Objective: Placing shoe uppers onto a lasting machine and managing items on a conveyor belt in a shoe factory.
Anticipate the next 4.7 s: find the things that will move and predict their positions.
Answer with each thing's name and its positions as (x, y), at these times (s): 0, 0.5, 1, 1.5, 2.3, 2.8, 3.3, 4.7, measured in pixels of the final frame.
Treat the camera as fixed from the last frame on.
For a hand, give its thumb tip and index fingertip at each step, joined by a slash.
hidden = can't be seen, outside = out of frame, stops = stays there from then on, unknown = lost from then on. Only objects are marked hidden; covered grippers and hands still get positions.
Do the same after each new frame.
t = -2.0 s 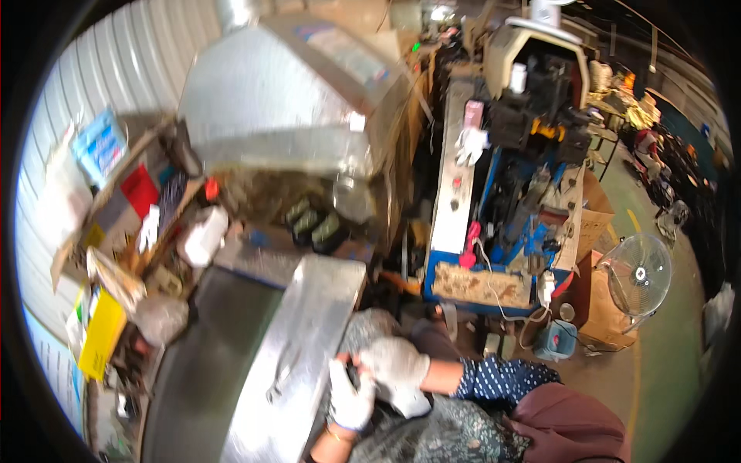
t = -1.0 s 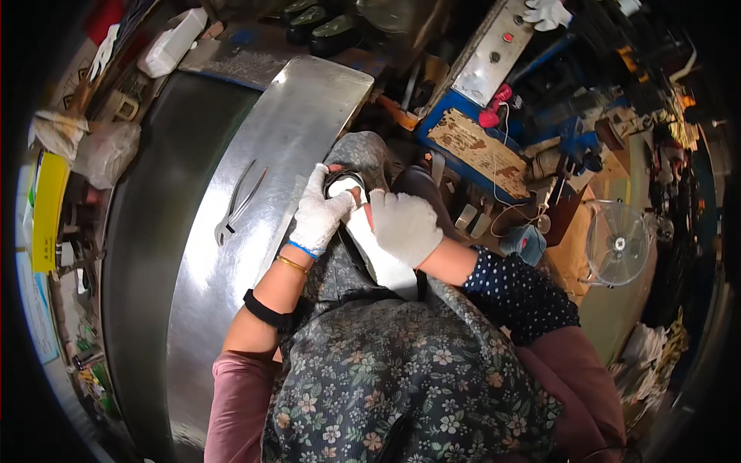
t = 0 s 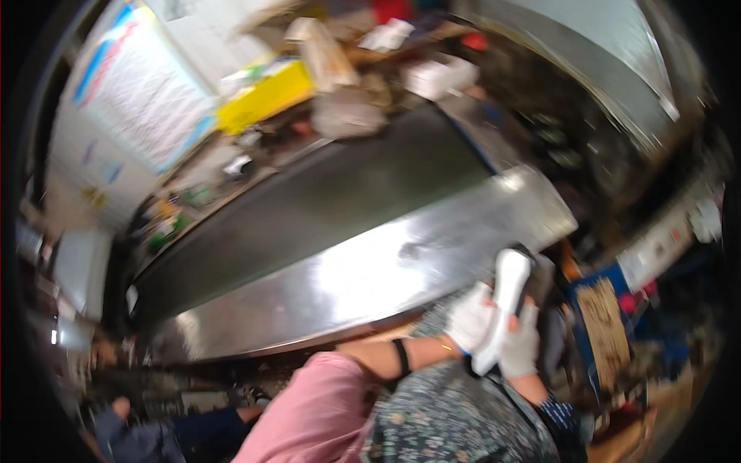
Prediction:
black shoe upper on a last with white insole: (502, 308) (456, 294) (706, 341) hidden hidden hidden hidden hidden
left hand: (488, 305)/(487, 286) (438, 270)/(453, 270) (483, 335)/(491, 317) (490, 340)/(497, 323) (500, 343)/(505, 325) (322, 291)/(292, 286) (302, 288)/(282, 284) (301, 289)/(278, 286)
right hand: (508, 317)/(526, 298) (487, 318)/(490, 283) (667, 359)/(694, 343) unknown

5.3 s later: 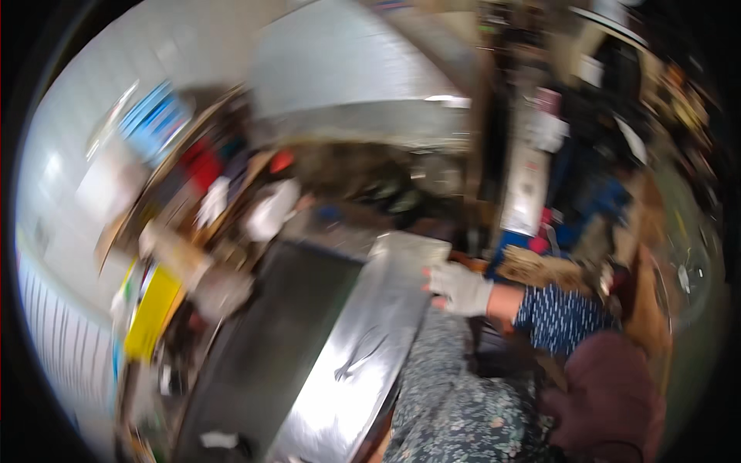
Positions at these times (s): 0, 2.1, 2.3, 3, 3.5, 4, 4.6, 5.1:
black shoe upper on a last with white insole: (626, 145) (441, 369) (386, 259) hidden hidden hidden hidden hidden
black shoe upper on a last with white insole: (226, 444) (226, 444) (226, 444) (231, 435) (242, 414) (411, 358) (464, 351) (472, 352)
left hand: (291, 457)/(279, 460) (389, 395)/(382, 382) (333, 434)/(323, 433) (239, 416)/(232, 443) (243, 421)/(244, 426) (376, 377)/(367, 345) (433, 327)/(425, 324) (451, 326)/(431, 310)
right hand: (440, 303)/(432, 290) (484, 334)/(464, 342) (423, 244)/(414, 243) (446, 357)/(442, 352) (436, 351)/(433, 346) (424, 365)/(406, 332) (439, 315)/(433, 313) (452, 315)/(440, 307)

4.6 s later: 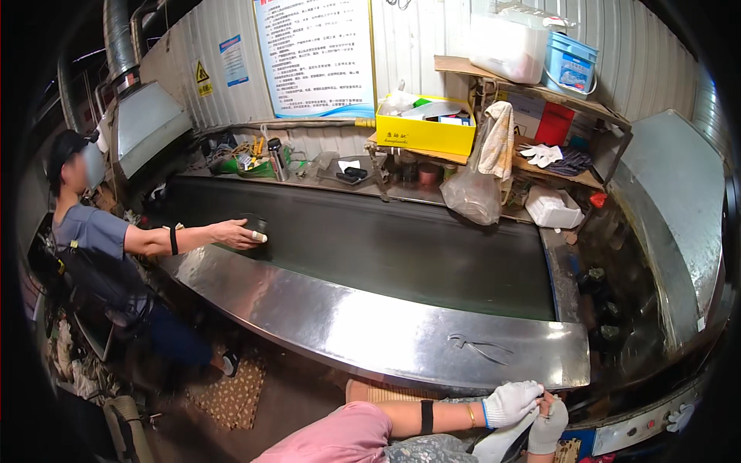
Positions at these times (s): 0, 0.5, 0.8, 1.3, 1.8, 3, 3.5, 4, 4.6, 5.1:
black shoe upper on a last with white insole: (509, 435) (518, 439) (532, 431) (536, 430) (530, 430) (518, 435) (510, 422) (522, 418) (521, 413) (529, 391)
left hand: (538, 400)/(538, 392) (542, 414)/(551, 392) (523, 422)/(536, 386) (525, 422)/(531, 385) (533, 415)/(542, 398) (535, 412)/(545, 395) (533, 391)/(519, 393) (498, 403)/(479, 409) (494, 407)/(483, 401) (505, 370)/(517, 376)
right hand: (546, 401)/(546, 395) (549, 411)/(555, 398) (543, 403)/(548, 406) (539, 407)/(548, 392) (537, 415)/(544, 397) (527, 430)/(532, 431) (514, 419)/(520, 413) (517, 422)/(515, 416) (504, 418)/(526, 415) (514, 411)/(541, 388)

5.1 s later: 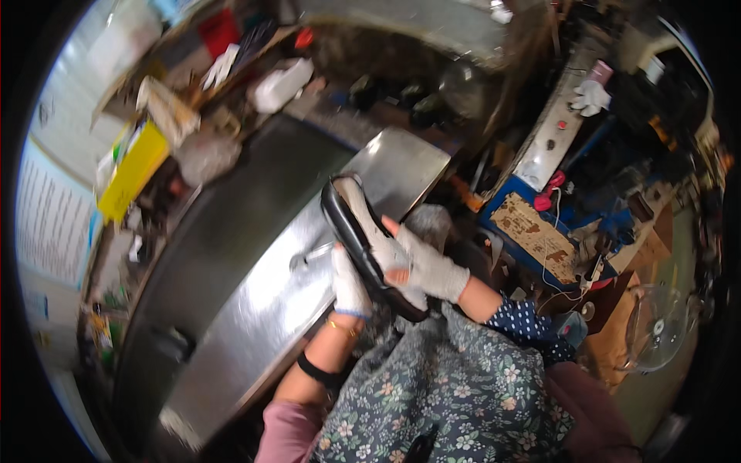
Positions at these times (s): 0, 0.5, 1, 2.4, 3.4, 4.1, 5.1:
black shoe upper on a last with white insole: (368, 245) (626, 168) (663, 169) hidden (662, 174) stops
black shoe upper on a last with white insole: (171, 344) (171, 344) (171, 344) (171, 344) (285, 235) (425, 293) (436, 287)
left hand: (343, 246)/(364, 235) (406, 288)/(412, 279) (420, 294)/(419, 281) (204, 344)/(196, 352) (298, 273)/(298, 257) (407, 258)/(400, 237) (420, 248)/(414, 231)
right hand: (388, 267)/(390, 222) (617, 200)/(632, 174) (655, 182)/(665, 169) (595, 175)/(599, 157) (376, 202)/(378, 175) (401, 250)/(397, 234) (445, 264)/(442, 271)

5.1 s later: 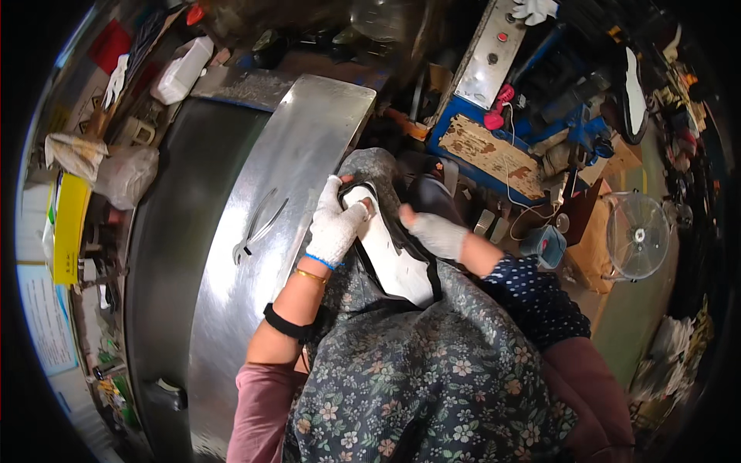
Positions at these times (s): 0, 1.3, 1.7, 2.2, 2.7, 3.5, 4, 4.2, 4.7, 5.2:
black shoe upper on a last with white insole: (631, 95) (631, 95) (631, 95) (631, 95) (602, 80) (375, 216) (311, 46) stops
black shoe upper on a last with white insole: (389, 247) (340, 245) (354, 239) (275, 233) (264, 248) (254, 235) (274, 238) (336, 181) (641, 85) (641, 85)
left hand: (362, 203)/(351, 185) (324, 217)/(313, 211) (345, 262)/(319, 259) (284, 287)/(259, 253) (344, 272)/(342, 251) (275, 262)/(247, 245) (260, 228)/(259, 222) (336, 217)/(315, 191) (345, 274)/(349, 256) (354, 267)/(359, 251)
right hand: (394, 214)/(395, 220) (344, 231)/(362, 202) (364, 230)/(372, 204) (550, 92)/(550, 72) (592, 125)/(620, 98) (437, 194)/(406, 185) (289, 210)/(290, 172) (372, 208)/(359, 152) (624, 91)/(640, 78) (612, 92)/(625, 80)

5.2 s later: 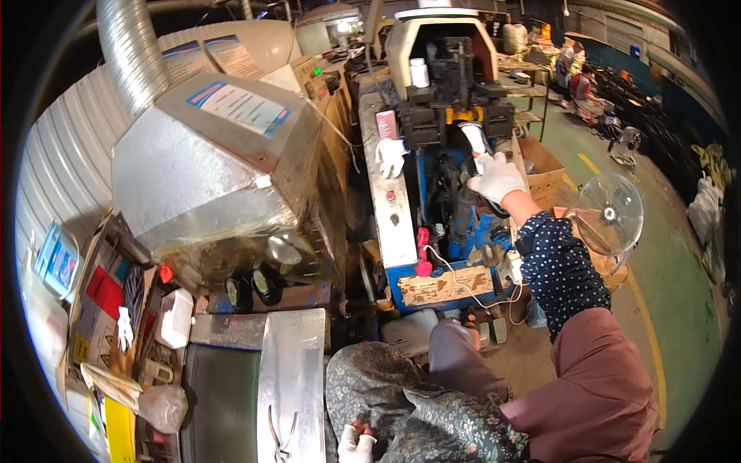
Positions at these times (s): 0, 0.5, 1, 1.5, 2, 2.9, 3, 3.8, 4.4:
black shoe upper on a last with white insole: (480, 160) (472, 139) hidden hidden hidden (467, 151) stops
black shoe upper on a last with white insole: hidden hidden hidden outside outside (359, 424) (358, 420) (367, 422) (335, 433)
left hand: (369, 437)/(367, 425) (324, 445)/(320, 439) outside outside outside (343, 408)/(322, 391) (340, 405)/(319, 387) (347, 397)/(333, 388) (323, 401)/(322, 403)
right hand: (474, 181)/(479, 156) (469, 156)/(478, 150) (456, 172)/(441, 161) (479, 346)/(479, 338) (327, 356)/(318, 351) (348, 407)/(338, 391) (356, 406)/(347, 390) (370, 404)/(380, 396) (353, 422)/(356, 390)

